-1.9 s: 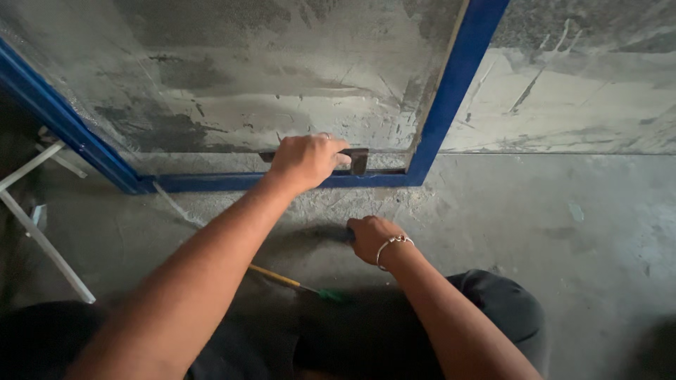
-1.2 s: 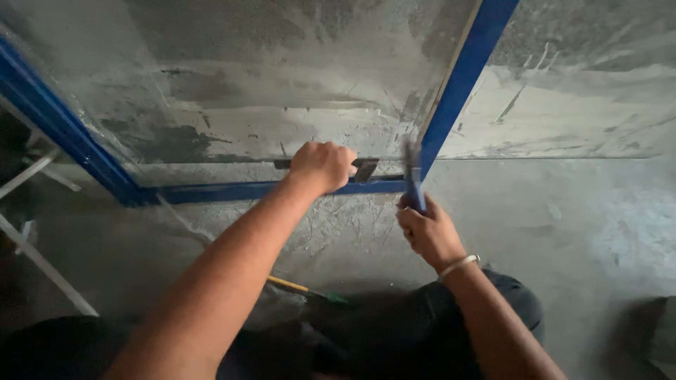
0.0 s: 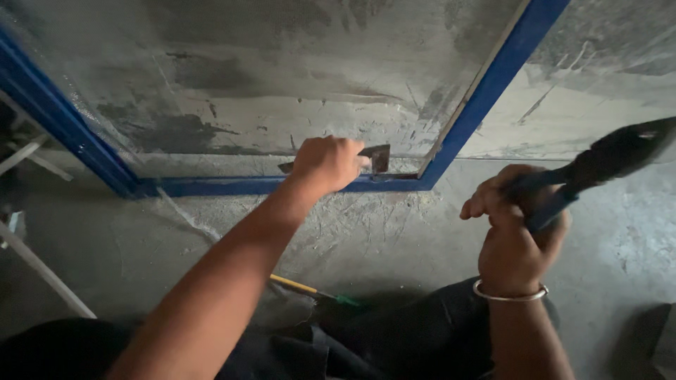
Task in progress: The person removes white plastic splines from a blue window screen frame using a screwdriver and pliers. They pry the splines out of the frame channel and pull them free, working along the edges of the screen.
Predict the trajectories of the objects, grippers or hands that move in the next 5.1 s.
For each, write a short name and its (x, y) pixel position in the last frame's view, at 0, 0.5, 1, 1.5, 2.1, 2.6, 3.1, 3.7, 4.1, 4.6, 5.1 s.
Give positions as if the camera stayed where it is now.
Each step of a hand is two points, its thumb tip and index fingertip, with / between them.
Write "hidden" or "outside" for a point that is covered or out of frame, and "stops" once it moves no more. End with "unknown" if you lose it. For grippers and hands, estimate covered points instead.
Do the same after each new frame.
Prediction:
metal try square: (370, 156) (367, 167) (368, 164) (345, 162) (366, 162) (373, 166) (290, 240) (234, 212) stops
blue-handled pliers: (591, 169) (585, 92) (448, 196) (419, 196) (490, 124) (401, 177) (438, 187) (404, 171) (393, 162) (388, 160) (387, 164)
left hand: (365, 164)/(349, 163) (363, 165)/(353, 168) (362, 165)/(351, 166) (338, 169)/(326, 177) (363, 158)/(355, 159) (356, 165)/(345, 172) (305, 230)/(267, 230) (307, 189)/(300, 166) stops
right hand: (492, 192)/(498, 179) (511, 149)/(499, 148) (424, 224)/(420, 243) (406, 216)/(403, 232) (465, 151)/(449, 168) (396, 201)/(393, 207) (422, 210)/(414, 204) (440, 188)/(420, 152) (410, 163)/(395, 138) (407, 166)/(387, 136) (423, 180)/(403, 148)

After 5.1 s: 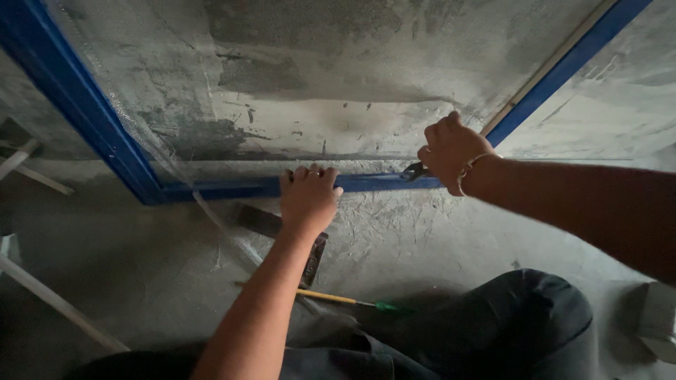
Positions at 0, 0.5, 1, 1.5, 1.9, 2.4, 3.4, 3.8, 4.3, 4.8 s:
blue-handled pliers: (420, 168) (417, 168) (410, 168) (415, 169) (416, 168) (420, 168) (418, 171) (417, 171) (408, 223) (417, 238)
blue window frame: (312, 95) (310, 95) (313, 89) (315, 90) (317, 87) (317, 87) (333, 88) (348, 84) (418, 8) (418, 8)
left hand: (340, 191)/(332, 172) (340, 187)/(332, 170) (340, 189)/(331, 171) (340, 189)/(331, 171) (338, 191)/(333, 171) (338, 190)/(332, 171) (335, 193)/(330, 172) (337, 196)/(330, 171) (327, 240)/(322, 206) (291, 258)/(291, 246)
right hand: (460, 184)/(436, 151) (448, 171)/(440, 149) (423, 168)/(420, 155) (448, 175)/(426, 152) (440, 161)/(434, 148) (441, 170)/(427, 143) (444, 169)/(435, 148) (438, 167)/(435, 150) (433, 220)/(421, 203) (441, 242)/(437, 227)

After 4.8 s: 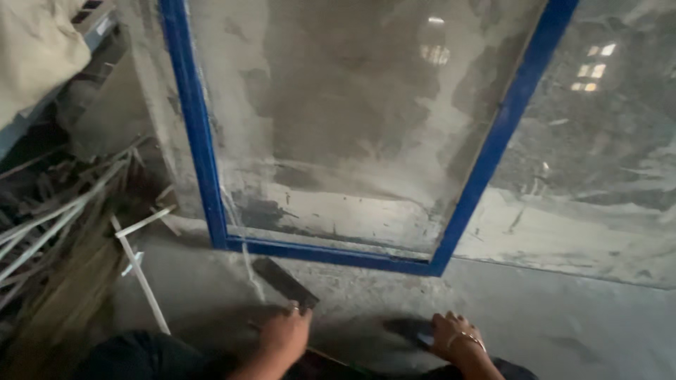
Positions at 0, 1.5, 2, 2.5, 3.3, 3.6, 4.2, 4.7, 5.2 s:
blue-handled pliers: (418, 335) (418, 338) (418, 338) (418, 338) (418, 338) (404, 327) (413, 329) stops
green-handled screwdriver with yellow shaft: (314, 326) (314, 326) (314, 326) (309, 323) (335, 245) (317, 227) (308, 217) (319, 206) (316, 206)
blue window frame: (349, 132) (349, 168) (395, 166) (386, 191) stops
white plastic spline: hidden (454, 212) (412, 257) (392, 274) stops
right hand: (439, 340)/(438, 326) (508, 196)/(510, 188) (415, 264)/(400, 259) (339, 363)/(340, 355) (430, 350)/(436, 330) (411, 340)/(415, 323) (412, 342)/(417, 322) stops

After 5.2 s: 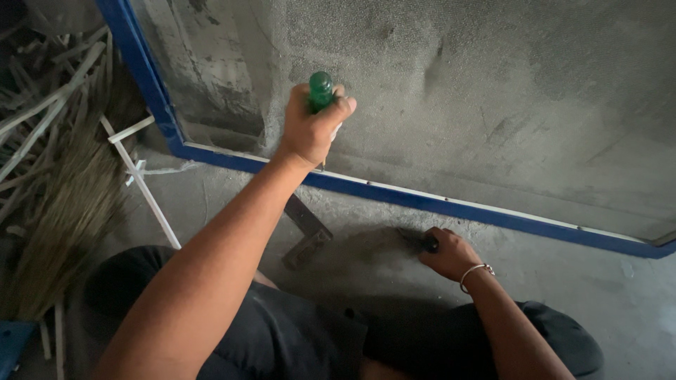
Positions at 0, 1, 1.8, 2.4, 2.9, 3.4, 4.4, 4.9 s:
blue-handled pliers: (424, 241) (469, 172) (346, 79) (334, 53) (400, 172) (387, 250) stops
green-handled screwdriver with yellow shaft: (321, 112) (321, 108) (317, 102) (324, 89) (329, 87) (327, 97) (332, 254) (415, 206)
left hand: (352, 101)/(334, 122) (360, 105)/(339, 125) (348, 99)/(333, 118) (354, 87)/(339, 108) (356, 79)/(344, 94) (292, 170)/(285, 159) (291, 166)/(275, 144) (292, 168)/(276, 146)
right hand: (422, 256)/(428, 239) (448, 193)/(446, 176) (417, 103)/(412, 83) (393, 80)/(397, 56) (417, 200)/(422, 186) (395, 60)/(400, 51) (324, 311)/(316, 292) (448, 234)/(436, 213)

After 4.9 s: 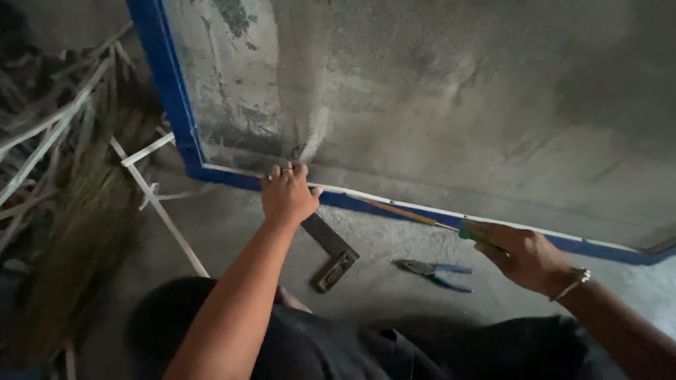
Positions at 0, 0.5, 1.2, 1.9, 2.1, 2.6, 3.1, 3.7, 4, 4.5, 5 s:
green-handled screwdriver with yellow shaft: (444, 226) (401, 241) (443, 227) (440, 214) (428, 210) (411, 251) (412, 244) (412, 238) (415, 222) (423, 199) (415, 218)
right hand: (481, 254)/(467, 233) (444, 270)/(422, 243) (478, 253)/(460, 232) (470, 232)/(453, 216) (457, 227)/(445, 216) (439, 279)/(429, 255) (441, 270)/(427, 249) (437, 258)/(426, 238) (447, 243)/(435, 231) (458, 217)/(441, 207) (442, 233)/(429, 216)

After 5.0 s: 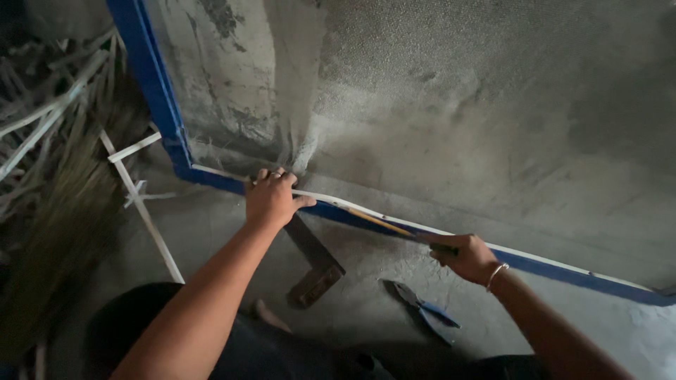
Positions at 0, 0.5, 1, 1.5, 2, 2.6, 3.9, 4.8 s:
green-handled screwdriver with yellow shaft: (408, 234) (405, 234) (402, 238) (406, 225) (397, 225) (375, 203) (401, 244) (402, 231)
white plastic spline: (401, 222) (403, 220) (399, 224) (386, 219) (380, 219) (372, 214) (391, 219) (375, 212)
left hand: (313, 203)/(292, 181) (314, 201)/(293, 179) (314, 205)/(292, 184) (303, 206)/(294, 184) (298, 208)/(295, 186) (298, 209)/(291, 190) (296, 198)/(301, 199) (299, 197)/(308, 195)
right hand: (434, 254)/(423, 235) (436, 254)/(418, 230) (433, 259)/(415, 238) (443, 251)/(424, 234) (427, 249)/(411, 228) (409, 220)/(390, 211) (418, 266)/(428, 265) (417, 265)/(427, 261)

